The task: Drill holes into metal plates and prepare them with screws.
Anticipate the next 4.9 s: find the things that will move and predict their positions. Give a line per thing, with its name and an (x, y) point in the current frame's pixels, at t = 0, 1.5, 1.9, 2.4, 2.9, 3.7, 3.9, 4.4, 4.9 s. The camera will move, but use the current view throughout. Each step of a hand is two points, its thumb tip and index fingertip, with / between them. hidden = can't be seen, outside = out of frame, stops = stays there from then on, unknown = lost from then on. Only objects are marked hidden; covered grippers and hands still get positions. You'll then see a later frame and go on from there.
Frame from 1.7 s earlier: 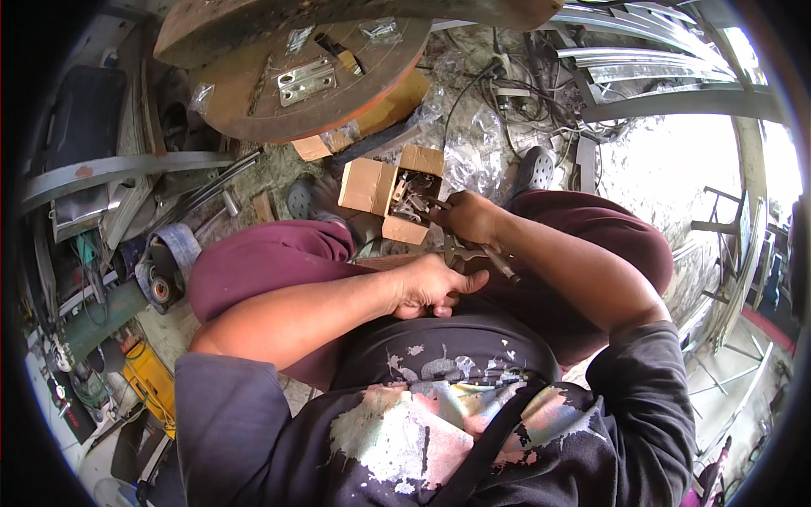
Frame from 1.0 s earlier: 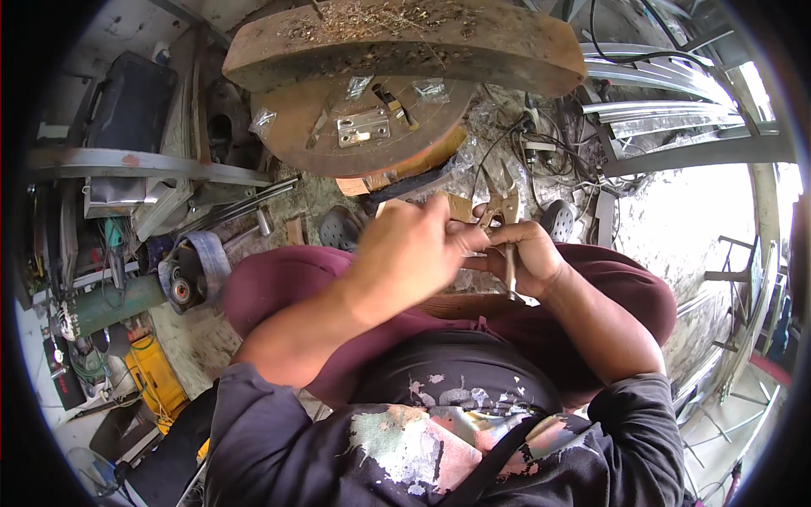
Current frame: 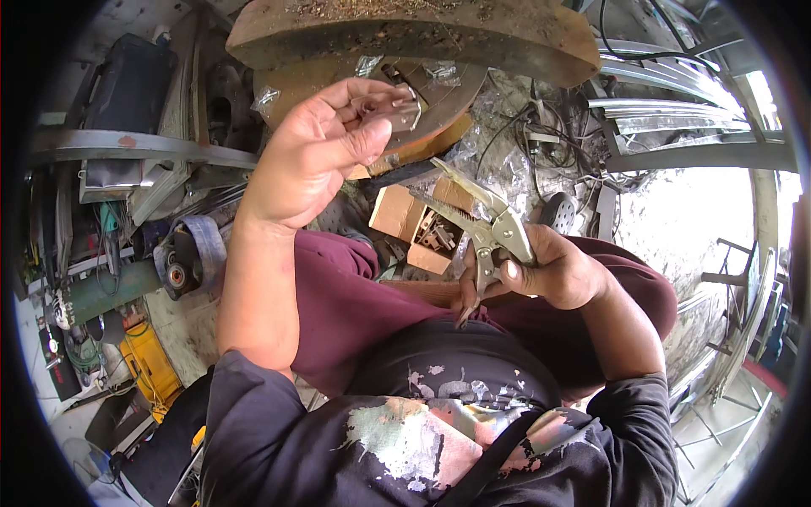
long-nose locking pliers: (492, 233) (514, 209) (507, 216) (474, 232) (472, 231) (467, 241) (466, 247) (564, 238) (556, 224)
shiny metal angle plate: (394, 114) (359, 125) (363, 110) (405, 148) (432, 156) (437, 172) (437, 178) (510, 200) (517, 198)
left hand: (383, 125)/(398, 92) (374, 135)/(370, 120) (353, 91)/(366, 100) (400, 120)/(404, 140) (428, 136)/(424, 160) (432, 143)/(422, 167) (433, 147)/(421, 169) (394, 216)/(380, 224) (375, 264)/(379, 251)
right hand: (500, 269)/(465, 260) (517, 238)/(484, 237) (509, 250)/(477, 248) (488, 271)/(462, 269) (484, 269)/(457, 268) (458, 284)/(464, 298) (452, 299)/(463, 302) (583, 265)/(585, 252) (576, 253)/(583, 249)

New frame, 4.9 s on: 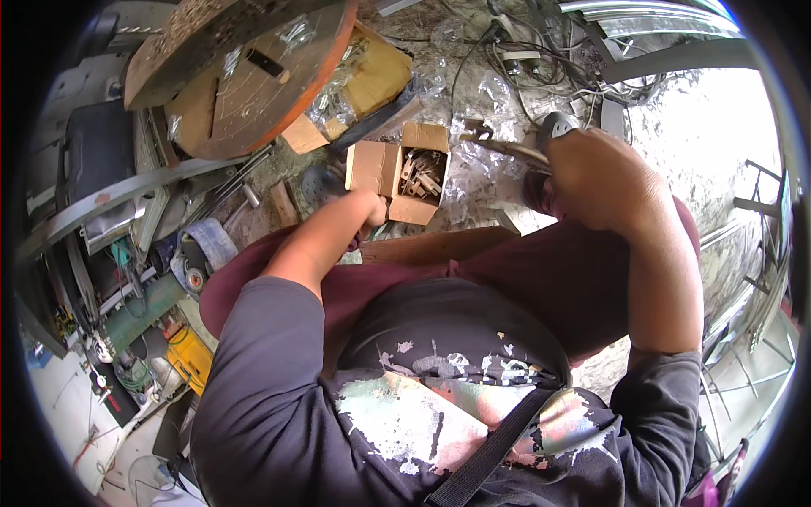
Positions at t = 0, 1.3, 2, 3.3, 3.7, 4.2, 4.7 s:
long-nose locking pliers: (526, 153) (506, 156) (232, 118) (202, 134) (226, 111) (218, 117) (216, 121)
shiny metal angle plate: (476, 131) (476, 147) (156, 67) (172, 88) (190, 47) stops
left hand: (369, 224)/(373, 210) (364, 231)/(382, 201) (201, 115)/(261, 71) (204, 80)/(200, 42) (197, 71)/(198, 32) (189, 67)/(204, 31) (187, 71)/(199, 34)
right hand: (557, 187)/(567, 179) (544, 191)/(550, 183) (274, 205)/(281, 182) unknown

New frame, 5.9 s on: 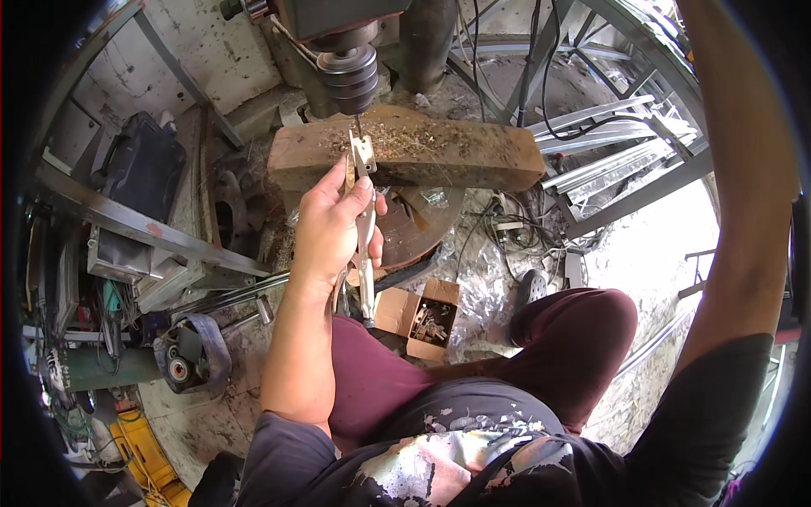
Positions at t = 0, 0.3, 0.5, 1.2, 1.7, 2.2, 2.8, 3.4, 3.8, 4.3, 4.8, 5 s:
long-nose locking pliers: (364, 228) (350, 214) (353, 209) (347, 205) (346, 203) (347, 203) (352, 204) (370, 250) (456, 267) (434, 270) (404, 276) (405, 282)
shiny metal angle plate: (365, 153) (357, 140) (360, 136) (360, 134) (359, 134) (362, 133) (360, 132) (348, 183) (465, 221) (471, 210) (433, 206) (434, 216)
left hand: (368, 180)/(372, 154) (359, 162)/(366, 146) (363, 154)/(370, 147) (359, 151)/(362, 137) (354, 153)/(363, 145) (357, 151)/(365, 138) (358, 149)/(366, 139) (371, 247)/(340, 201) (464, 274)/(447, 233) (433, 228)/(456, 267) (434, 275)/(409, 293) (432, 284)/(410, 301)

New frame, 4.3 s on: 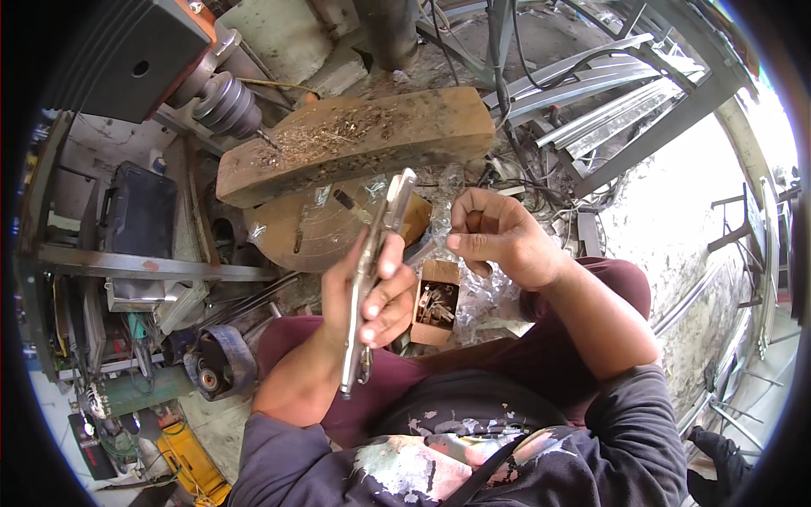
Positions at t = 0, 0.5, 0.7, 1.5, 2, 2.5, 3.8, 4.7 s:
long-nose locking pliers: (365, 273) (321, 288) (321, 294) (383, 263) (387, 262) (465, 242) (453, 334) (470, 287)
shiny metal angle plate: (399, 199) (342, 208) (342, 219) (384, 201) (379, 197) (434, 179) (441, 309) hidden
left hand: (362, 227)/(386, 267) (346, 284)/(336, 302) (342, 295)/(337, 310) (377, 243)/(382, 266) (376, 239)/(385, 261) (479, 334)/(476, 301) (471, 365)/(473, 376) (459, 339)/(441, 331)
right hand: (451, 239)/(459, 226) (439, 267)/(463, 260) (440, 272)/(460, 262) (435, 269)/(449, 272) (428, 301)/(435, 296) (465, 255)/(452, 265) (440, 336)/(453, 367) (471, 287)/(467, 293)

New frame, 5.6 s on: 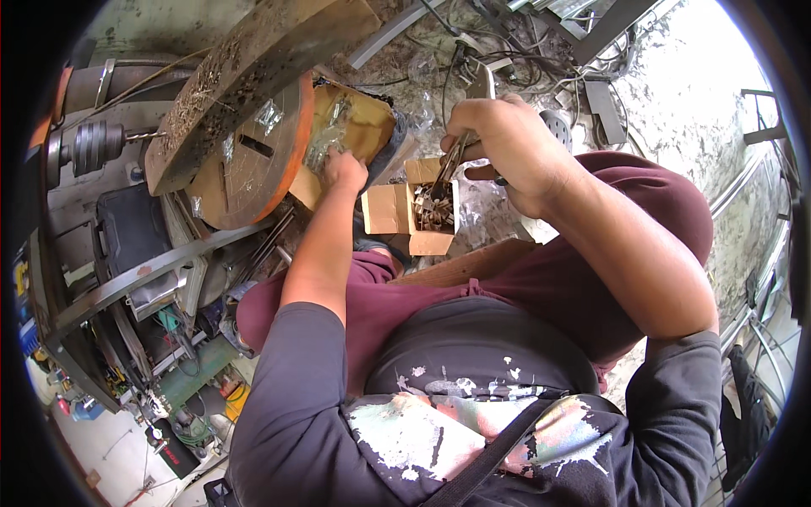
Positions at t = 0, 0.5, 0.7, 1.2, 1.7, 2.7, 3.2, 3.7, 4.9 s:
long-nose locking pliers: (466, 129) (495, 69) (482, 80) (478, 73) (516, 58) (260, 161) stops
small open cardboard box of metal parts: (426, 207) (426, 207) (426, 207) (426, 207) (426, 207) (426, 207) (452, 199) (450, 199) (444, 202)
clear plastic packet of metal hardware: hidden (350, 148) (351, 139) (335, 126) (388, 167) (300, 279) (287, 285) (290, 286) (300, 289)
left hand: (363, 160)/(347, 154) (357, 163)/(349, 147) (353, 153)/(340, 141) (335, 129)/(332, 133) (371, 163)/(387, 149) (280, 277)/(279, 276) (268, 290)/(271, 277) (269, 285)/(272, 273) (278, 290)/(283, 279)
right hand: (453, 128)/(451, 130) (514, 24)/(504, 36) (515, 46)/(506, 46) (514, 37)/(502, 38) (500, 9)/(497, 15) (370, 243)/(381, 230) (486, 205)/(489, 197) (466, 197)/(477, 197) (468, 218)/(459, 212)

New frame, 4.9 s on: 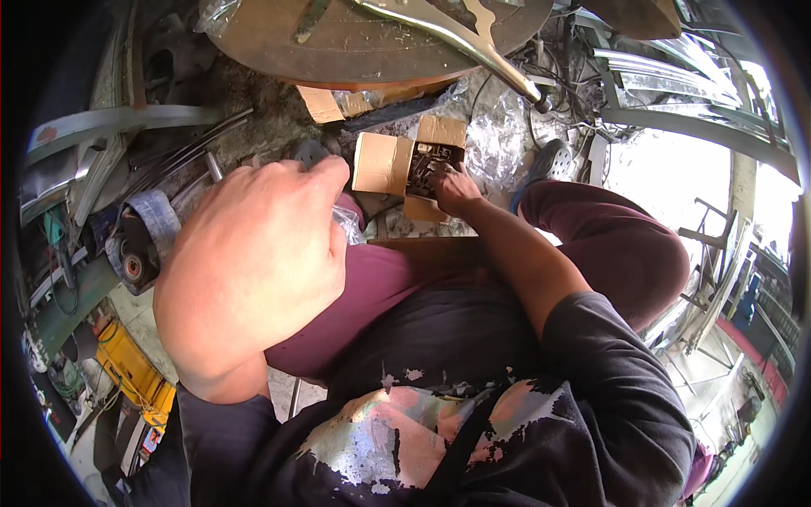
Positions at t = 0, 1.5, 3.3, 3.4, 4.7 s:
small open cardboard box of metal parts: (426, 170) (427, 176) (571, 264) stops
clear plastic packet of metal hardware: (346, 226) (364, 221) (692, 196) (685, 206) (654, 157)
left hand: (302, 216)/(310, 200) (327, 216)/(333, 195) (657, 160)/(634, 152) (648, 167)/(628, 154) unknown
right hand: (444, 195)/(434, 185) (424, 194)/(426, 171) (750, 171)/(742, 174) (746, 180)/(743, 182) (679, 140)/(682, 138)

